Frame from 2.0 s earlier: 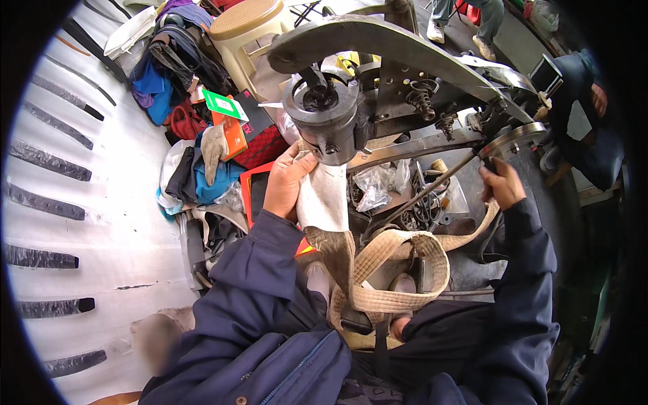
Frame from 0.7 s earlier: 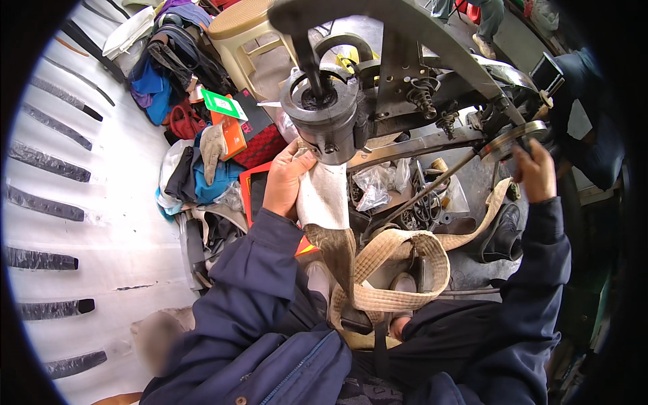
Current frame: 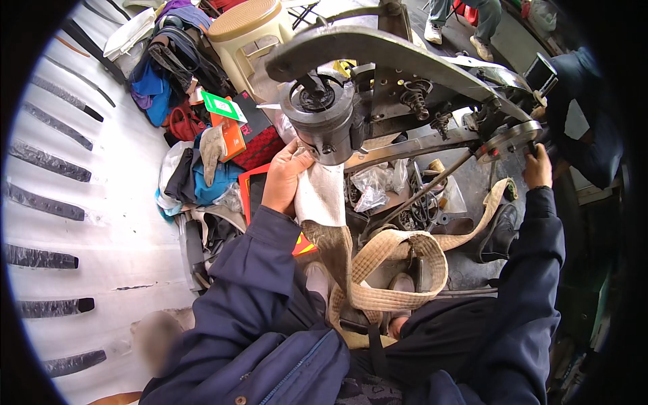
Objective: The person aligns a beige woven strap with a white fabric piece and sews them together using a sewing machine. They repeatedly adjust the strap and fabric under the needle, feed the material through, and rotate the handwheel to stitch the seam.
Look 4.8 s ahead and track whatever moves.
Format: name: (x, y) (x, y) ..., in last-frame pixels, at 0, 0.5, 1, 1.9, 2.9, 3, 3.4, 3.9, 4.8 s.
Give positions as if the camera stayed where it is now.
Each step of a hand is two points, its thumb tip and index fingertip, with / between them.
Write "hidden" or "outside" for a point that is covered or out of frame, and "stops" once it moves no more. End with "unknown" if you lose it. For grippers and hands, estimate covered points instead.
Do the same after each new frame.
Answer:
right hand: (525, 147)/(529, 150) (519, 143)/(520, 146) (535, 141)/(538, 146) (533, 139)/(537, 144) (505, 150)/(506, 151) (531, 138)/(533, 144) (532, 138)/(535, 144) (476, 173)/(478, 174) (504, 160)/(509, 161)

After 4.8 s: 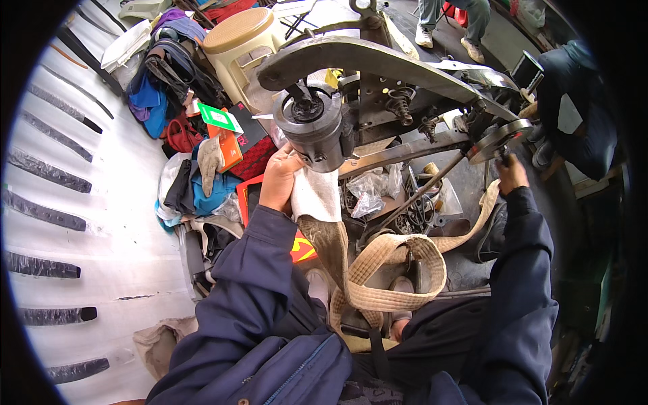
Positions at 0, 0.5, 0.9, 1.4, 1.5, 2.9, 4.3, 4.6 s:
right hand: (498, 160)/(502, 160) (524, 134)/(529, 138) (524, 139)/(528, 141) (477, 164)/(478, 160) (501, 148)/(502, 145) (525, 138)/(531, 138) (524, 141)/(529, 140) (485, 168)/(490, 164)

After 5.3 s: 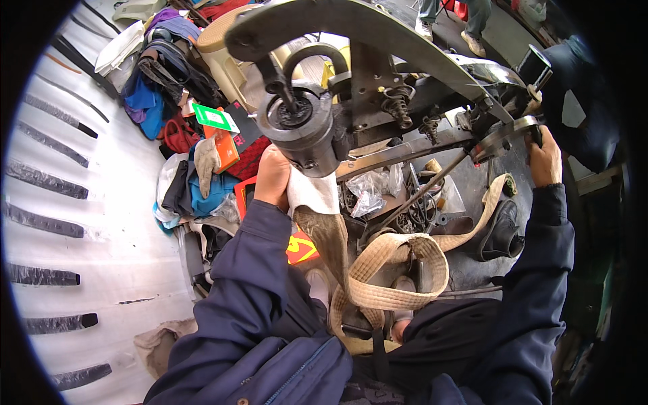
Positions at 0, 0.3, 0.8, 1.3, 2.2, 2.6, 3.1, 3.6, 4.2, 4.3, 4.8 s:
beige woven strap: (349, 267) (349, 268) (346, 271) (340, 276) (337, 282) (340, 278) (340, 278) (347, 289) (351, 294) (348, 291) (342, 281)
white fabric piece: (313, 189) (313, 189) (318, 184) (315, 190) (299, 185) (292, 188) (297, 186) (299, 183) (296, 183) stops
left hand: (291, 149)/(301, 143) (294, 149)/(304, 140) (305, 141)/(313, 124) (304, 155)/(292, 150) (304, 208)/(319, 202) (317, 197)/(320, 191) (320, 198)/(321, 185) (316, 197)/(313, 180) (311, 198)/(315, 186) (311, 197)/(317, 189) (322, 201)/(315, 177)
right hand: (530, 136)/(533, 136) (517, 147)/(523, 145) (413, 187)/(404, 197) (329, 197)/(331, 223) (323, 196)/(327, 213) (329, 195)/(341, 213) (327, 185)/(337, 198) (352, 193)/(353, 203) (501, 168)/(514, 157) (502, 165)/(515, 155) (482, 167)/(485, 174)

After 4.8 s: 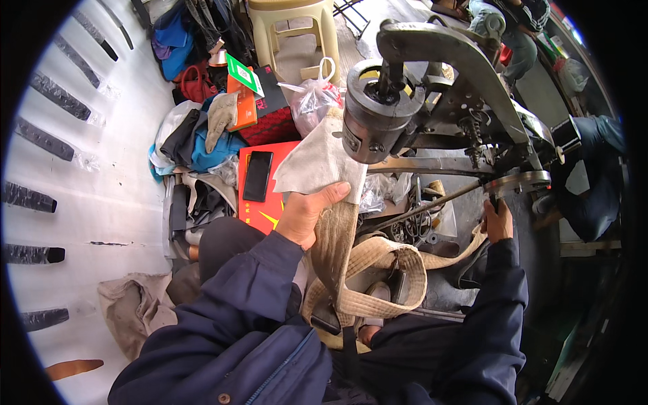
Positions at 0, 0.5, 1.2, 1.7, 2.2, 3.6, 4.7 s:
beige woven strap: (342, 271) (344, 268) (347, 268) (346, 266) (348, 271) (351, 269) (354, 265)
left hand: (346, 187)/(341, 162) (341, 184)/(344, 172) (341, 187)/(340, 167) (338, 181)/(338, 163) (337, 180)/(339, 169) (337, 177)/(344, 175) (340, 171)/(344, 168)
right hand: (486, 201)/(487, 208) (541, 187)/(541, 189) (518, 194)/(519, 196) (517, 185)/(512, 192) (537, 185)/(539, 191) (490, 198)/(489, 202) (531, 189)/(533, 192)

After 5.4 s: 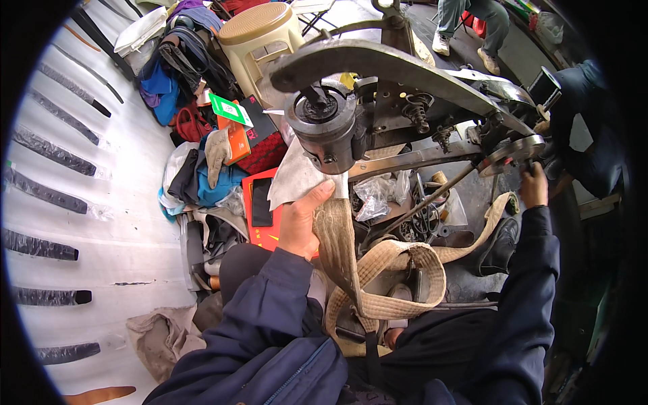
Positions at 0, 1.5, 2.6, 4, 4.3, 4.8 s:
left hand: (324, 183)/(331, 178) (325, 178)/(332, 173) (329, 179)/(323, 160) (331, 178)/(318, 154) stops
right hand: (523, 166)/(526, 169) (527, 164)/(530, 165) (476, 184)/(478, 181) (536, 152)/(538, 154) stops

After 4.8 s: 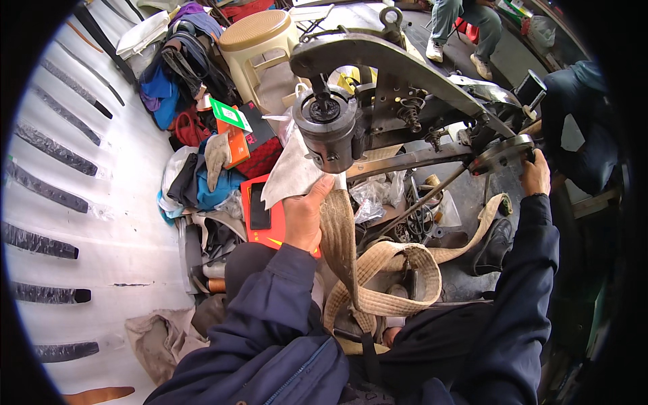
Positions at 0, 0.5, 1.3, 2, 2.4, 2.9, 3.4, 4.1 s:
right hand: (526, 157)/(529, 158) (508, 168)/(513, 170) (523, 153)/(526, 159) (523, 160)/(527, 162) (475, 182)/(476, 180) (526, 153)/(529, 157) (528, 151)/(531, 156) (526, 157)/(530, 158)

